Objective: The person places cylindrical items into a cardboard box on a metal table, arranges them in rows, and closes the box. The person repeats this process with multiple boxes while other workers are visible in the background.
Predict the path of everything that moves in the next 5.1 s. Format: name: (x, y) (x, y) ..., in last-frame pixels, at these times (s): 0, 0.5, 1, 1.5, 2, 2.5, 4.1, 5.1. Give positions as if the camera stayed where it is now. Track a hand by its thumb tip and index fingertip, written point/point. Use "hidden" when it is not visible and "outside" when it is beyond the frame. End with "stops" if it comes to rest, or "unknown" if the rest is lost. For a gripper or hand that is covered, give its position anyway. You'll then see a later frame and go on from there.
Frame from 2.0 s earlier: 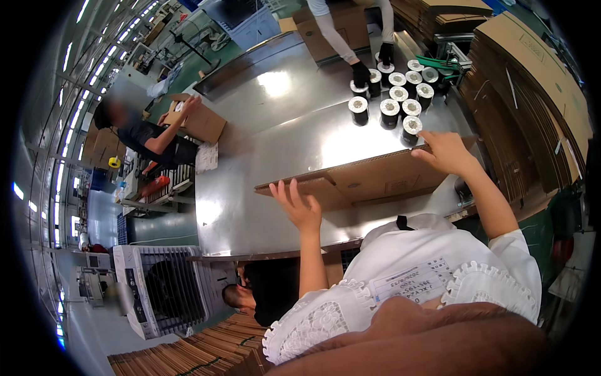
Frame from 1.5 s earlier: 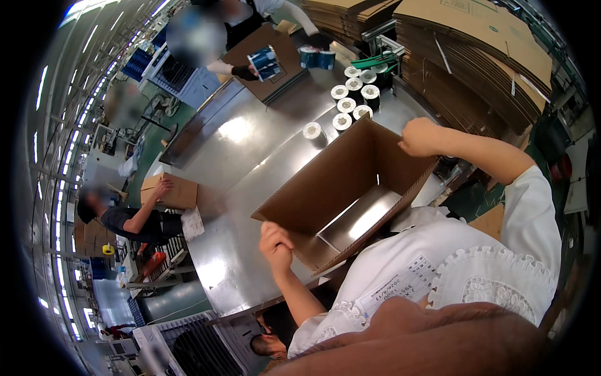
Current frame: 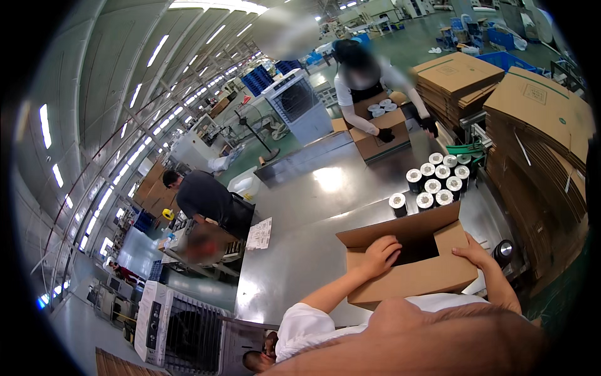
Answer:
brown cardboard box: (408, 258) (409, 264) (361, 269) (424, 254) (445, 246) (439, 266) (431, 279) (419, 288)
left hand: (399, 252)/(397, 244) (381, 246)/(375, 239) (311, 262)/(308, 257) (384, 278)/(393, 280) (394, 266)/(388, 260) (370, 269)/(375, 272) (418, 260)/(415, 260) (445, 231)/(447, 215)
right hand: (456, 250)/(462, 229) (454, 241)/(459, 220) (429, 257)/(428, 256) (434, 247)/(426, 234) (387, 292)/(384, 287) (498, 247)/(499, 238) (468, 262)/(472, 257) (515, 251)/(516, 251)

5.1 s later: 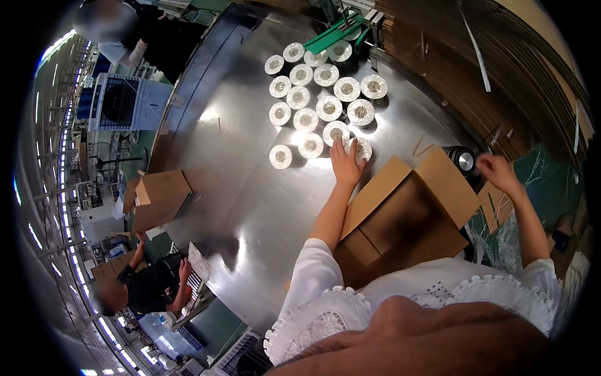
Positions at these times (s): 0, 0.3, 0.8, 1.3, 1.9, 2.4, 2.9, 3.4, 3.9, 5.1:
pair of blue wrapped rolls: (347, 142) (349, 142) (309, 150) (336, 269) (334, 264) (334, 264) (334, 264) (334, 264) (334, 264) hidden
pair of blue wrapped rolls: (367, 100) (368, 99) (384, 97) (377, 250) (346, 247) (354, 248) stops
pair of blue wrapped rolls: (296, 150) (296, 150) (296, 150) (296, 150) (296, 150) (300, 157) (294, 268) (375, 233) (348, 241) (348, 241)
pair of blue wrapped rolls: hidden hidden hidden (334, 127) (334, 127) (358, 104) (382, 105) (394, 248) (389, 218) (390, 208)
pair of blue wrapped rolls: hidden hidden hidden hidden (303, 127) (303, 127) (303, 127) (303, 127) (303, 127) (293, 277)
pair of blue wrapped rolls: hidden hidden hidden hidden (331, 110) (331, 110) (331, 110) (331, 110) (331, 110) (362, 106)
left hand: (363, 159)/(355, 139) (362, 150)/(354, 139) (302, 165)/(293, 158) (349, 272)/(342, 264) (317, 202)/(312, 193) (313, 155)/(301, 155) (277, 258)/(280, 246) (380, 230)/(374, 222) (364, 211)/(369, 205) (271, 274)/(278, 262)
right hand: (479, 166)/(479, 163) (367, 115)/(380, 87) (389, 104)/(387, 83) (413, 248)/(389, 241) (348, 262)/(342, 256) (373, 114)/(355, 93) (400, 117)/(393, 92) (415, 247)/(390, 235) (404, 238)/(398, 227) (398, 140)/(381, 106)

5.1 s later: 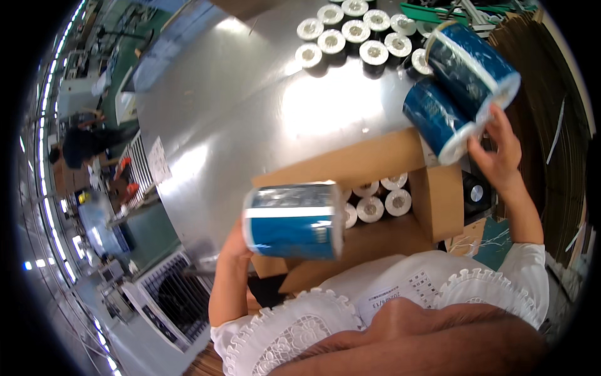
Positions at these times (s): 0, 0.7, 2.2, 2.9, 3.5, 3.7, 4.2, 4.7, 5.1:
pair of blue wrapped rolls: (460, 92) (333, 220) hidden (332, 216) stops
pair of blue wrapped rolls: (320, 50) (320, 50) (336, 225) (360, 209) stops
pair of blue wrapped rolls: hidden (425, 62) (459, 100) (392, 205) stops
pair of blue wrapped rolls: hidden hidden (312, 52) (312, 52) (306, 56) (306, 56) (292, 127) (293, 147) (276, 150)
pair of blue wrapped rolls: hidden hidden hidden hidden (405, 65) (405, 68) (432, 134) (434, 138) (462, 134)
pair of blue wrapped rolls: hidden hidden hidden hidden (306, 32) (306, 32) (313, 99) (316, 140) (316, 140)
pair of blue wrapped rolls: hidden hidden hidden hidden hidden hidden (433, 95) (449, 119) (449, 119)
left hand: (266, 207)/(276, 195) (319, 229)/(323, 220) (328, 209)/(329, 195) (360, 228)/(369, 210) (318, 52)/(298, 52) (316, 57)/(301, 59) (295, 125)/(281, 123) (303, 146)/(296, 142) (282, 140)/(270, 144)
right hand: (466, 140)/(479, 106) (343, 217)/(338, 205) (462, 126)/(466, 100) (397, 230)/(392, 205) (408, 79)/(402, 51) (405, 84)/(403, 61) (432, 146)/(435, 126) (435, 151)/(437, 126) (464, 144)/(475, 122)

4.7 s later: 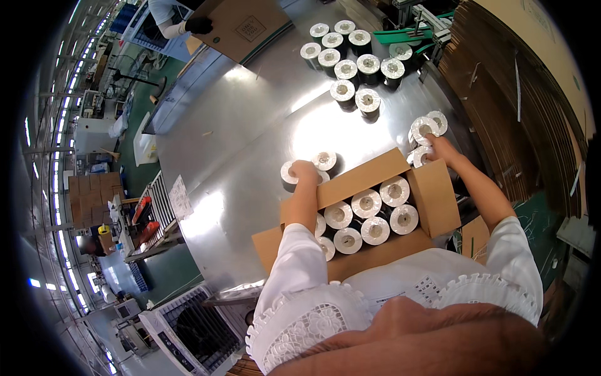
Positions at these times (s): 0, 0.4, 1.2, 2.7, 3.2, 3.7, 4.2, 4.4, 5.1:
brown cardboard box: (362, 218) (362, 218) (362, 218) (362, 218) (362, 218) (362, 218) (347, 217) (346, 214) (341, 239)
pair of blue wrapped rolls: (303, 176) (290, 181) (308, 251) (310, 248) (310, 248) (310, 248) (310, 248) hidden hidden
pair of blue wrapped rolls: (424, 144) (443, 130) (342, 242) hidden (332, 239) (332, 239) (332, 239) (332, 239) hidden
pair of blue wrapped rolls: (325, 162) (325, 162) (325, 162) (362, 126) (377, 239) (363, 226) (364, 227) (364, 227) hidden
pair of blue wrapped rolls: (436, 123) (436, 123) (436, 123) (396, 135) (425, 145) (393, 207) (398, 205) hidden hidden
left hand: (313, 175)/(307, 172) (293, 171)/(283, 176) (314, 263)/(316, 249) (363, 133)/(361, 123) (349, 236)/(351, 224) (364, 239)/(364, 221) (318, 264)/(303, 249) (326, 240)/(322, 232) (352, 231)/(331, 220)
right hand: (427, 155)/(425, 133) (449, 139)/(454, 118) (355, 250)/(344, 232) (399, 142)/(399, 125) (448, 169)/(445, 134) (400, 222)/(393, 199) (403, 182)/(409, 180) (383, 191)/(384, 190) (394, 210)/(393, 190)

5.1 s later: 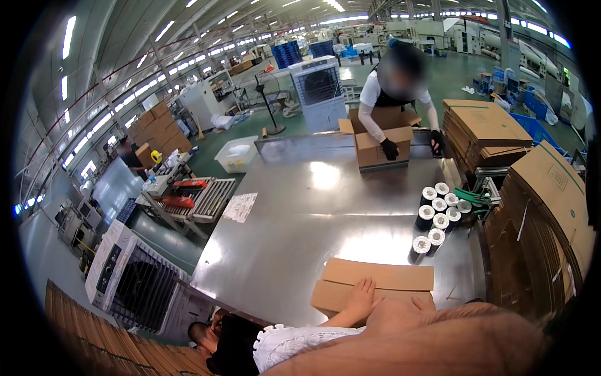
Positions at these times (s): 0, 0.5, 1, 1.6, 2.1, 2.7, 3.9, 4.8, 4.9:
brown cardboard box: (376, 290) (301, 266) (248, 211) stops
brown cardboard box: (556, 188) (556, 188) (556, 188) (556, 188) (570, 214) (542, 237) (382, 290) (398, 286) (397, 286)
left hand: (383, 292)/(373, 277) (338, 289)/(334, 265) (365, 229)/(370, 209) (507, 178)/(509, 163) (518, 186)/(525, 177) (448, 217)/(462, 212) (327, 278)/(332, 261) (338, 294)/(334, 296) (346, 297)/(340, 299)
right hand: (414, 299)/(419, 290) (403, 305)/(398, 307) (407, 314)/(404, 314) (426, 336)/(428, 335) (430, 332)/(433, 328) (513, 326)/(538, 314) (441, 290)/(452, 279) (463, 284)/(476, 293) (457, 288)/(471, 296)

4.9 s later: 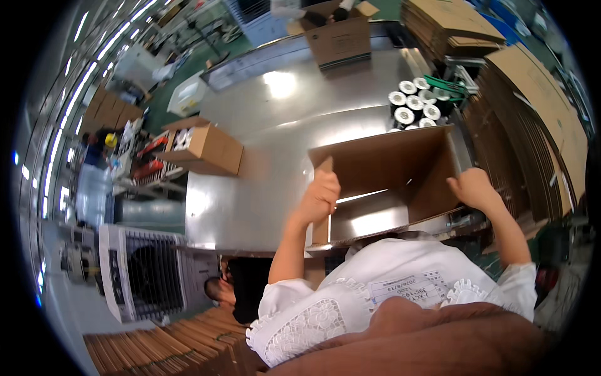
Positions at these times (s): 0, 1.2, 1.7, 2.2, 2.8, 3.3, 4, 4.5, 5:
brown cardboard box: (385, 183) (363, 179) (367, 200) (369, 196) (373, 187) (376, 184) stops
left hand: (334, 208)/(329, 211) (343, 188)/(343, 180) (353, 162)/(347, 157) (375, 166)/(364, 162) (376, 154)/(372, 160) (374, 153)/(368, 157) stops
right hand: (450, 180)/(465, 188) (410, 178)/(419, 158) (409, 195)/(419, 173) (401, 151)/(413, 131) (386, 160)/(387, 160) (380, 158)/(382, 158) stops

